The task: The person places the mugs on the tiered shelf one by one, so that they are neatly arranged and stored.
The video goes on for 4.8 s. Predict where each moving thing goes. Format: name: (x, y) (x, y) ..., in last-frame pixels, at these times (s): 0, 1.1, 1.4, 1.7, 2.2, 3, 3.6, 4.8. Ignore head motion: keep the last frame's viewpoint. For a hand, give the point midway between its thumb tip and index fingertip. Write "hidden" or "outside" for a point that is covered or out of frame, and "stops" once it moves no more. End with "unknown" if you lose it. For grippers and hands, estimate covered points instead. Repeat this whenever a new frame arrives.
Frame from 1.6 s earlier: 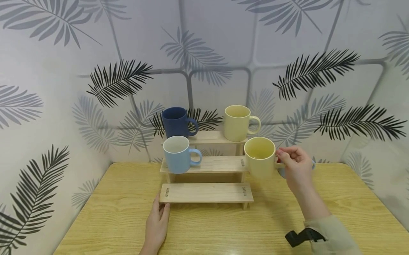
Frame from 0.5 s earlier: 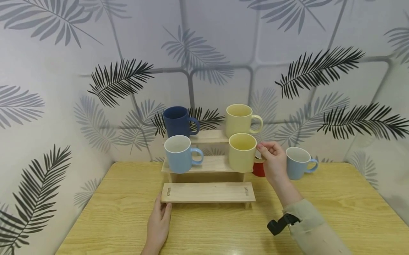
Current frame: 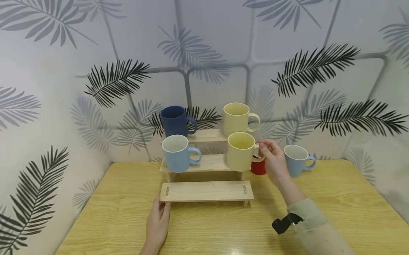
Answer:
red mug with white interior: (258, 166) (258, 166) (260, 162) (260, 162) (261, 166) (262, 168) (265, 178) (270, 192)
right hand: (257, 141) (269, 151) (268, 151) (268, 152) (268, 160) (267, 168) (272, 178) (280, 182)

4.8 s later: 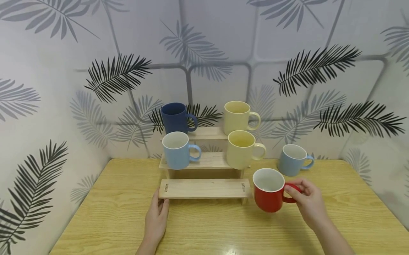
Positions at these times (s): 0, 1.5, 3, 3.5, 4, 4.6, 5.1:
red mug with white interior: (269, 190) (181, 182) stops
right hand: (279, 181) (197, 171) (207, 175) (236, 187) (274, 178) (305, 155) (302, 159)

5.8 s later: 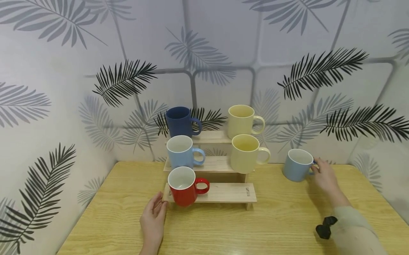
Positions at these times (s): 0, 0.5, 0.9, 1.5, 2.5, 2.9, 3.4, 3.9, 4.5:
light blue mug with white interior: (298, 165) (294, 167) (291, 169) (284, 180) (268, 186) (252, 188) (245, 186) stops
right hand: (304, 159) (299, 168) (293, 172) (290, 174) (280, 176) (265, 177) (259, 176) (260, 177) (269, 177)

